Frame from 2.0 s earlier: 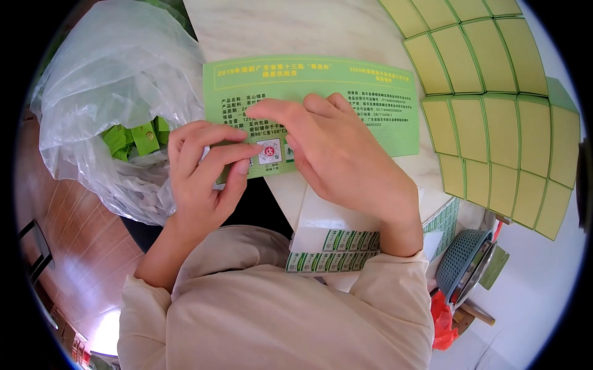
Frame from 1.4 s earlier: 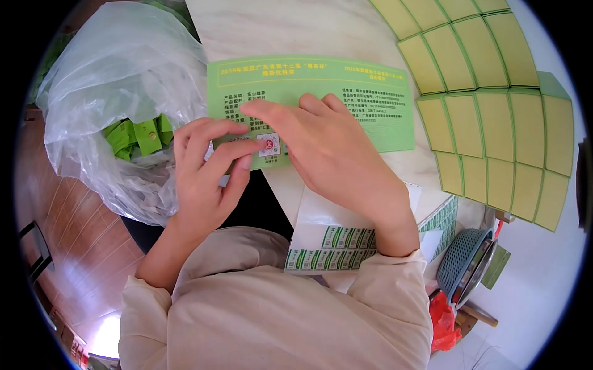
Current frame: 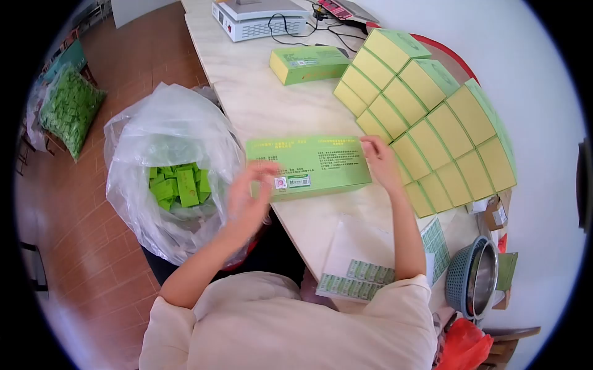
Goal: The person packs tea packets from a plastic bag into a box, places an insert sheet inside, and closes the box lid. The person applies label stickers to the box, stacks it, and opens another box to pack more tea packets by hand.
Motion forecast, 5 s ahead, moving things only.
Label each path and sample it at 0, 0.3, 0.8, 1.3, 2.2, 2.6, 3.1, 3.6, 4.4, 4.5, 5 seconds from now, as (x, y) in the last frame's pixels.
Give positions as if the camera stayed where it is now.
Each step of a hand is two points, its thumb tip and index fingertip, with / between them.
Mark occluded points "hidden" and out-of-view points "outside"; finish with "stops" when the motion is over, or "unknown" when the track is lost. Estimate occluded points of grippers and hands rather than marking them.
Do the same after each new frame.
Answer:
green tea box: (309, 166) (302, 164) (297, 66) (305, 46) (313, 48) stops
green tea box: (394, 46) (394, 46) (394, 46) (394, 46) (403, 49) (399, 50) (394, 46) (399, 45) (391, 45) (390, 44) (298, 66)
left hand: (277, 187)/(276, 165) (258, 176)/(242, 161) (239, 66)/(227, 52) (282, 39)/(272, 39) (407, 67)/(401, 40) (403, 62)/(384, 32) (398, 53)/(378, 25) (410, 60)/(393, 26) (390, 49)/(381, 18) (387, 48)/(378, 17) (266, 62)/(240, 26)
right hand: (364, 145)/(360, 142) (363, 160)/(359, 161) (373, 111)/(371, 98) (329, 141)/(330, 135) (325, 144)/(325, 141) (325, 145)/(325, 142) (324, 145)/(325, 142) (327, 144)/(329, 138) (326, 145)/(328, 139) (326, 146)/(327, 139) (349, 130)/(344, 128)

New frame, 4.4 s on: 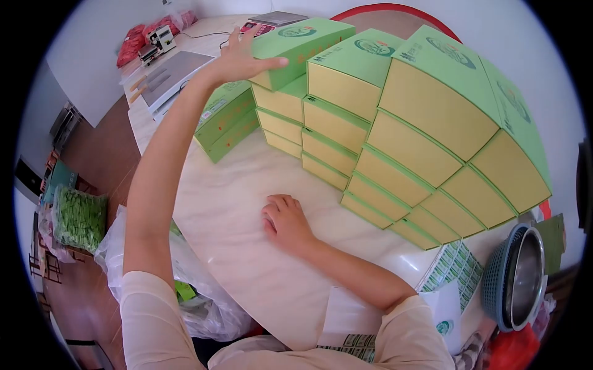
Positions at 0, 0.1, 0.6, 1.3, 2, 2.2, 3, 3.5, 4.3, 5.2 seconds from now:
green tea box: (296, 48) (295, 47) (161, 186) (232, 279) (264, 273) (251, 277) (237, 279) (237, 286) (236, 293) (244, 280)
left hand: (278, 64)/(254, 29) (275, 64)/(249, 31) (117, 230)/(98, 188) (211, 304)/(184, 264) (205, 273)/(202, 255) (191, 271)/(194, 254) (182, 272)/(199, 261) (181, 274)/(202, 267) (181, 280)/(199, 267) (184, 270)/(192, 256)
right hand: (268, 222)/(267, 214) (268, 222)/(267, 214) (287, 192)/(283, 190) (307, 217)/(307, 209) (325, 273)/(342, 260) (316, 287)/(328, 274) (293, 328)/(295, 325) (289, 341)/(294, 335) (284, 353)/(280, 362) (316, 283)/(329, 285)

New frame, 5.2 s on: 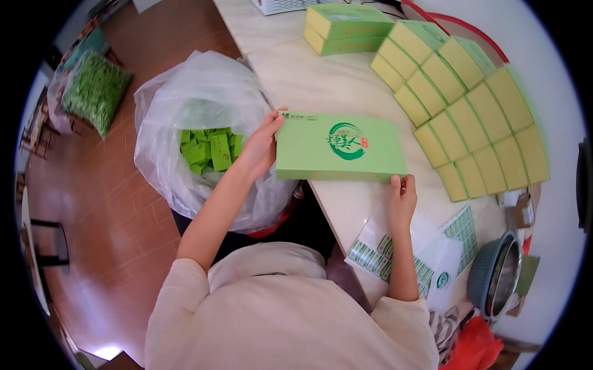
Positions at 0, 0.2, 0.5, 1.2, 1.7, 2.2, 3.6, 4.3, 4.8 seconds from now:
green tea box: (341, 146) (338, 148) (339, 155) (343, 136) (343, 134) (342, 132) stops
bunch of green tea packets: hidden hidden hidden hidden hidden hidden (210, 154) (189, 177) (179, 199)
left hand: (281, 115)/(289, 109) (279, 113)/(287, 109) (281, 116)/(288, 108) (300, 80)/(300, 93) (274, 103)/(282, 100) (278, 121)/(281, 113) (218, 189)/(223, 184) (197, 175)/(193, 172) (183, 190)/(179, 187)
right hand: (394, 175)/(397, 185) (396, 176)/(396, 187) (418, 169)/(410, 178) (400, 156)/(395, 152) (402, 149)/(399, 145) (397, 106)/(394, 118) (211, 161)/(214, 144) (203, 183)/(200, 170) (210, 161)/(211, 149)

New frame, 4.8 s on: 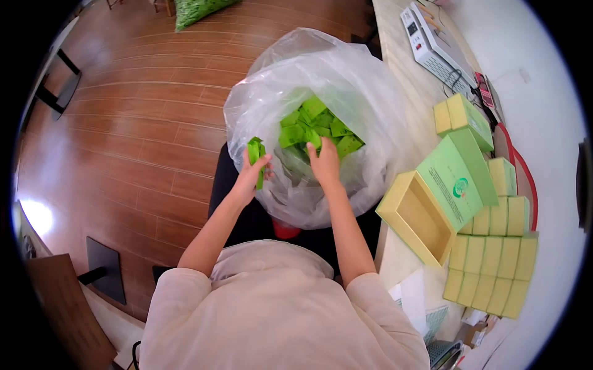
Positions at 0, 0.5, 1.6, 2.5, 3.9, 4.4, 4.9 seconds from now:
bunch of green tea packets: (256, 159) (287, 161) (269, 162) (258, 164) (263, 166) (270, 165) (285, 170)
left hand: (270, 156)/(261, 147) (297, 147)/(290, 139) (278, 155)/(282, 155) (265, 157)/(269, 155) (272, 160)/(273, 157) (273, 153)/(281, 155) (306, 179)/(285, 139)
right hand: (306, 147)/(314, 137) (298, 164)/(290, 170) (324, 108)/(328, 106) (285, 149)/(296, 128) (356, 125)/(366, 128) (336, 149)/(333, 158) (309, 182)/(314, 177)

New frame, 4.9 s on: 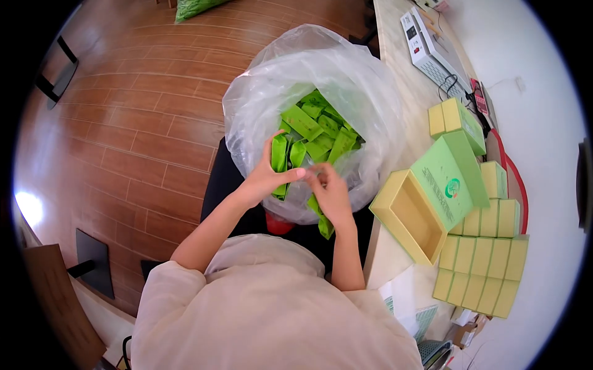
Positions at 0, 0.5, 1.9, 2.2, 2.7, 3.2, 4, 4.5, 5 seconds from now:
bunch of green tea packets: (283, 163) (294, 176) (257, 153) (278, 165) (252, 148) (252, 153) (418, 195) (426, 200) (406, 212)
left hand: (304, 172)/(284, 133) (308, 190)/(292, 136) (261, 142)/(267, 132) (286, 169)/(274, 122) (208, 123)/(254, 122) (198, 134)/(247, 127) (443, 192)/(434, 163) (445, 198)/(437, 174) (426, 190)/(416, 183)
right hand: (306, 175)/(311, 171) (318, 161)/(316, 156) (281, 192)/(287, 184) (288, 174)/(285, 161) (275, 195)/(304, 170) (280, 194)/(285, 186) (431, 188)/(430, 178) (446, 193)/(442, 183) (426, 196)/(421, 190)

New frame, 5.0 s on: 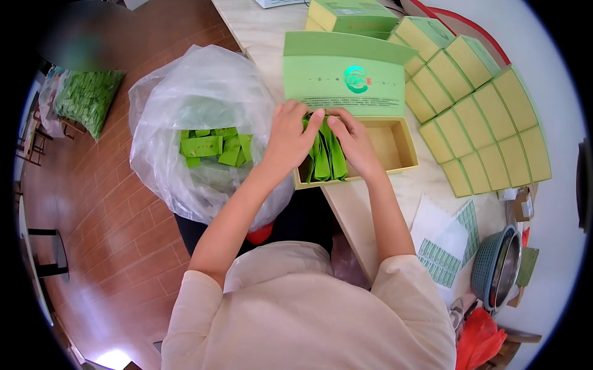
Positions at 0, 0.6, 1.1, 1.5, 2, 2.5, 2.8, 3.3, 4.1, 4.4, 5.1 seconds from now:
bunch of green tea packets: (324, 151) (301, 148) stops
green tea packet: hidden hidden (201, 145) (163, 187) (155, 198) (155, 193) (163, 154) (159, 159) (208, 167) (204, 182) (216, 173)
left hand: (321, 114)/(311, 115) (267, 132)/(260, 120) (198, 181)/(200, 175) (141, 179)/(162, 175) (129, 188)/(151, 193) (126, 178)/(149, 178) (136, 137)/(160, 146) (127, 142)/(151, 152) (171, 164)/(186, 163) (183, 163)/(203, 159) (194, 153)/(197, 145)
right hand: (328, 118)/(326, 115) (235, 156)/(227, 146) (209, 158)/(212, 144) (184, 205)/(185, 194) (183, 209)/(178, 207) (174, 197)/(171, 192) (182, 159)/(186, 156) (199, 166)/(203, 157) (201, 137)/(191, 144) (191, 160)/(191, 149) (217, 158)/(215, 156)

